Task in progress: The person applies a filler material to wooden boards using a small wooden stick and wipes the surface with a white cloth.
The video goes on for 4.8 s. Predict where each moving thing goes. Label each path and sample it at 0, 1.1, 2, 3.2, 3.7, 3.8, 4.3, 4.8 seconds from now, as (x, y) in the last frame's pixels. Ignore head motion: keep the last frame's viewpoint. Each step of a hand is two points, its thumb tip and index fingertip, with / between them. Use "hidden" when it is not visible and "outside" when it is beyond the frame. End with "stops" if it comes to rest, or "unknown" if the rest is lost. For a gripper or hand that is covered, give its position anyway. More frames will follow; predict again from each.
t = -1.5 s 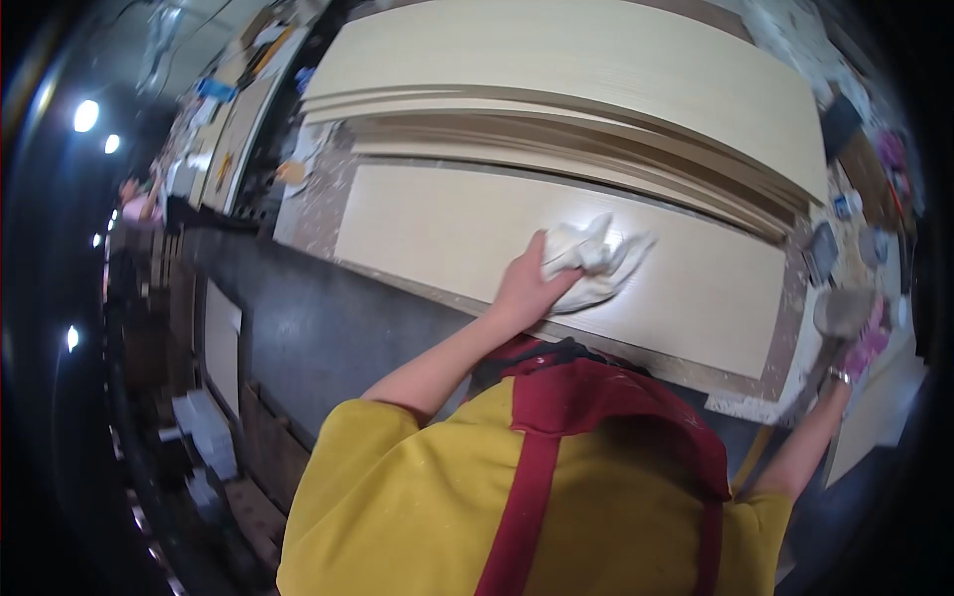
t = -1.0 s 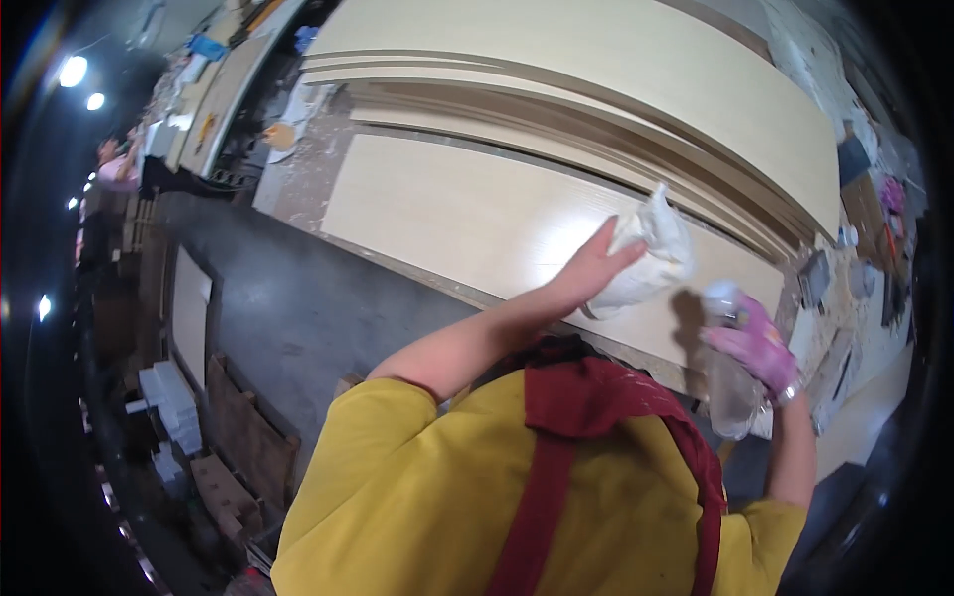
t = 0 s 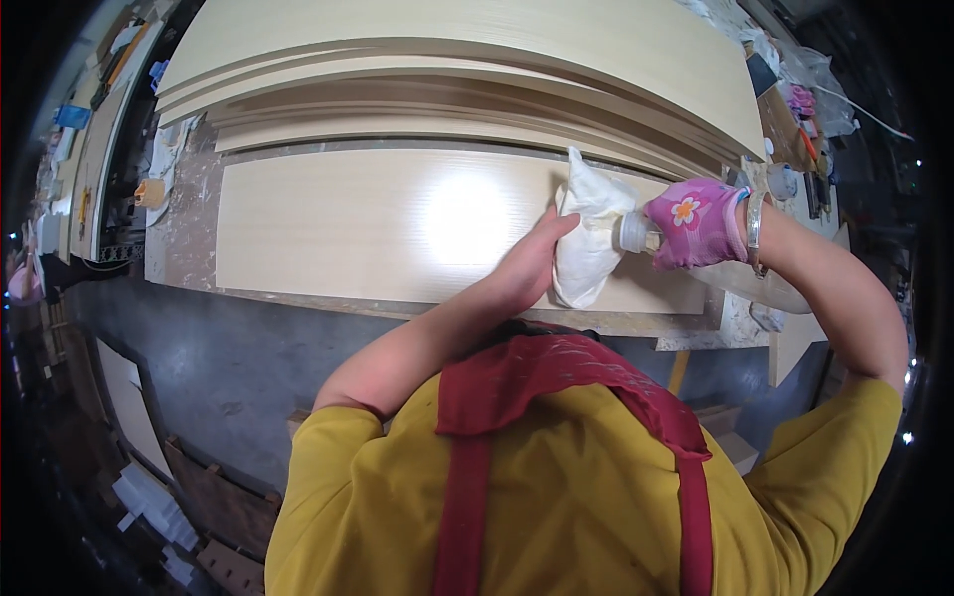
white wiping cloth: (590, 231) (487, 178) (620, 193) (516, 238) (532, 240) (567, 209) (604, 280) (584, 278)
clear plastic bottle with white lid: (723, 265) (770, 255) stops
long pale wooden board: (455, 226) (455, 226) (455, 226) (474, 251) (475, 223) stops
left hand: (575, 215)/(582, 197) (481, 163)/(500, 156) (616, 223)/(623, 192) (456, 157)/(454, 152) (499, 294)/(509, 251) (531, 250)/(539, 210) (554, 303)/(583, 267) (684, 213)/(672, 192)
right hand: (661, 267)/(664, 236) (786, 241)/(795, 233) (662, 294)/(682, 271) (679, 181)/(698, 179) (715, 233)/(725, 217) (698, 271)/(721, 248) (686, 272)/(700, 254) (681, 270)/(699, 252)

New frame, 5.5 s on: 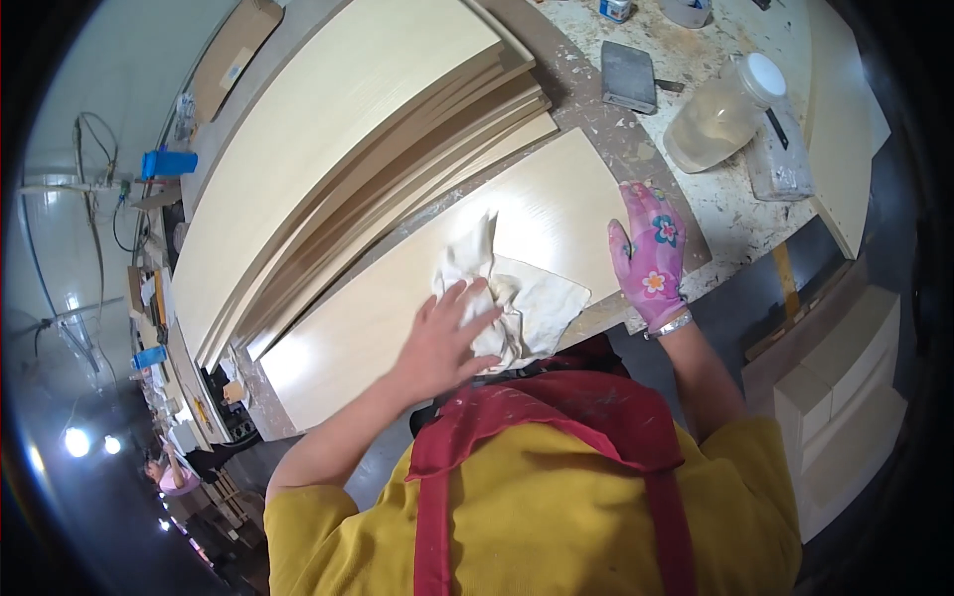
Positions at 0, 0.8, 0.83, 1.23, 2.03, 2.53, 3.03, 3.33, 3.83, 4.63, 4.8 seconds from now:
white wiping cloth: (511, 302) (293, 367) (307, 355) (301, 352) (304, 391) stops
small gray scraper card: hidden hidden hidden hidden (198, 391) (227, 338) (191, 363) (187, 387) (205, 392) (220, 392) (221, 389)
left hand: (500, 339)/(500, 289) (327, 371)/(325, 369) (339, 357)/(335, 355) (318, 367)/(302, 357) (228, 396)/(223, 391) (225, 332)/(222, 336) (186, 360)/(196, 356) (184, 387)/(192, 376) (207, 396)/(206, 372) (211, 396)/(204, 387) (226, 395)/(228, 398)
right hand: (615, 226)/(628, 188) (623, 208)/(631, 170) (614, 210)/(623, 170) (475, 264)/(468, 226) (454, 268)/(450, 228) (282, 400)/(268, 375) (256, 413)/(250, 397) (235, 408)/(242, 403) (198, 395)/(208, 386) (218, 377)/(224, 375) (224, 373)/(227, 376)

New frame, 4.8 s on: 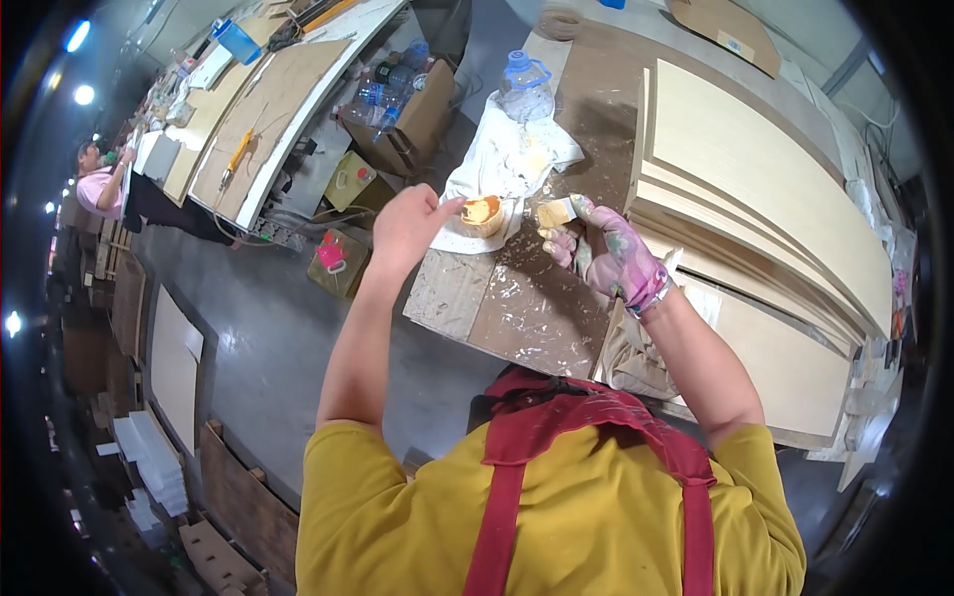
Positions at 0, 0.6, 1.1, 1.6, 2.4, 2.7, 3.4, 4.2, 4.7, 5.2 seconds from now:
small gray scraper card: (558, 212) (526, 186) (546, 193) (559, 218) (640, 248) (697, 266) (703, 298) stops
left hand: (454, 200)/(434, 204) (454, 192)/(441, 199) (458, 194)/(448, 198) (475, 193)/(465, 196) (450, 189)/(442, 196) (454, 198)/(447, 201) (451, 186)/(426, 176) (551, 342)/(542, 334) (640, 287)/(629, 279) (807, 361)/(815, 314)
right hand: (581, 202)/(561, 205) (522, 192)/(534, 169) (547, 195)/(557, 174) (561, 218)/(571, 200) (637, 250)/(650, 221) (701, 273)/(707, 263) (806, 373)/(803, 364) (861, 320)/(869, 317) (859, 323)/(868, 322) (857, 353)/(863, 327)

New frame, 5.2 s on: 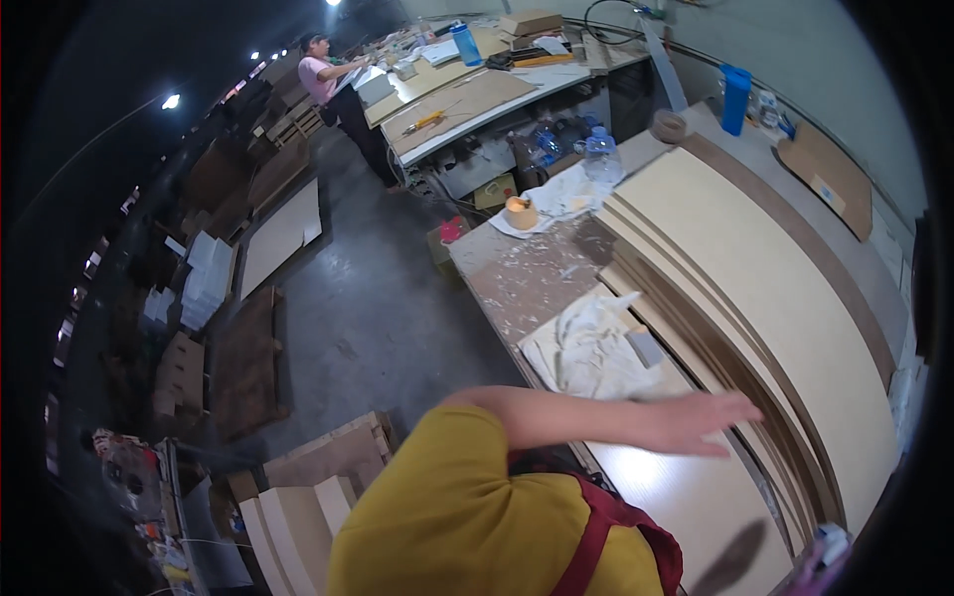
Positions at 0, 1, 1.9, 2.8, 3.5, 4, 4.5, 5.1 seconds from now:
small flat filler stick: hidden hidden (538, 217) (520, 191) (528, 198) (534, 211) stops
small white jar with blue label: hidden (549, 314) (500, 277) (512, 258) stops
left hand: (717, 458)/(751, 413) (514, 307)/(528, 288) (493, 272)/(495, 247) (502, 258)/(502, 231) (499, 253)/(501, 227) (504, 254)/(506, 230) stops
right hand: (802, 526)/(827, 506) (528, 287)/(528, 256) (532, 215)/(557, 218) (528, 190)/(533, 186) (537, 200)/(542, 198) (545, 209)/(545, 216) (560, 209)/(557, 215) (544, 211)/(543, 220)

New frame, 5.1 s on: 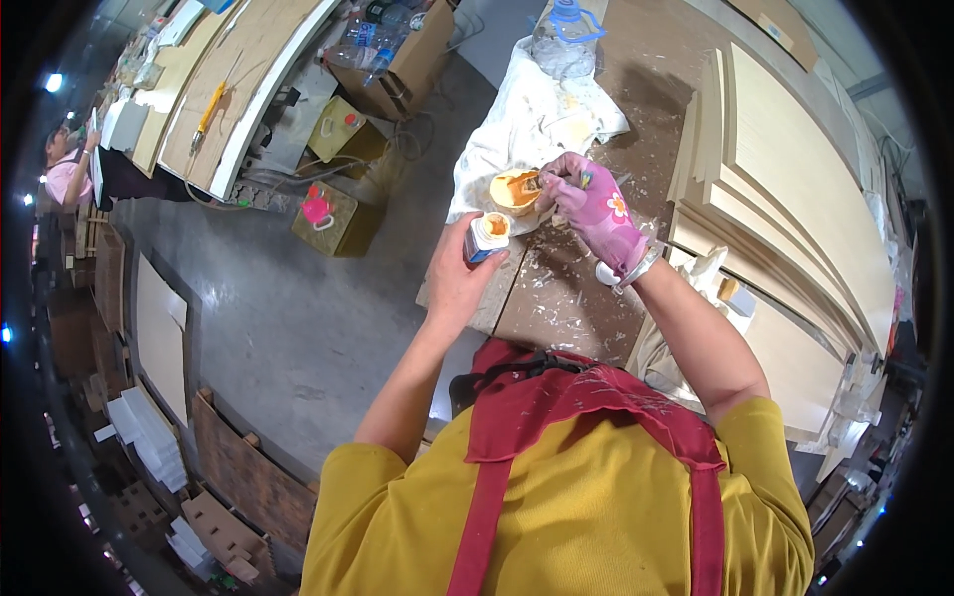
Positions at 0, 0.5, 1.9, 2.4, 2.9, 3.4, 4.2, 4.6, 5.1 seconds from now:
small flat filler stick: (531, 183) (534, 179) (536, 179) (549, 170) (531, 183) (534, 185) (539, 185) (533, 184) (530, 184)
left hand: (503, 255)/(478, 218) (503, 255)/(478, 220) (500, 253)/(475, 218) (505, 247)/(471, 214) (499, 250)/(468, 217) (499, 251)/(469, 218) (486, 244)/(457, 213) stops
right hand: (546, 173)/(546, 185) (556, 173)/(554, 179) (584, 168)/(582, 179) (601, 161)/(597, 170) (550, 178)/(551, 184) (560, 171)/(558, 181) (574, 181)/(571, 186) (547, 181)/(545, 186) (571, 174)/(569, 186)

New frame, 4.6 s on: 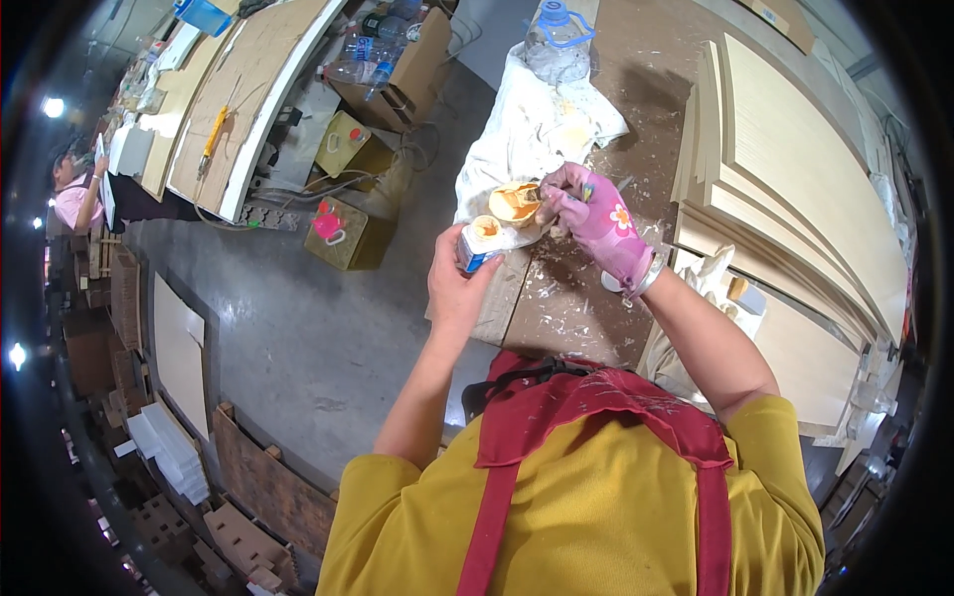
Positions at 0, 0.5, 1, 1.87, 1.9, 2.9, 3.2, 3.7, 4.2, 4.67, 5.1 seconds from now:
right hand: (544, 191)/(543, 196) (568, 183)/(567, 195) (545, 195)/(546, 199) (567, 184)/(571, 197) (569, 184)/(572, 197) (552, 203)/(555, 200) (542, 214)/(543, 200) (551, 183)/(555, 198) (575, 183)/(573, 195) (571, 186)/(573, 192) (532, 200)/(536, 193)

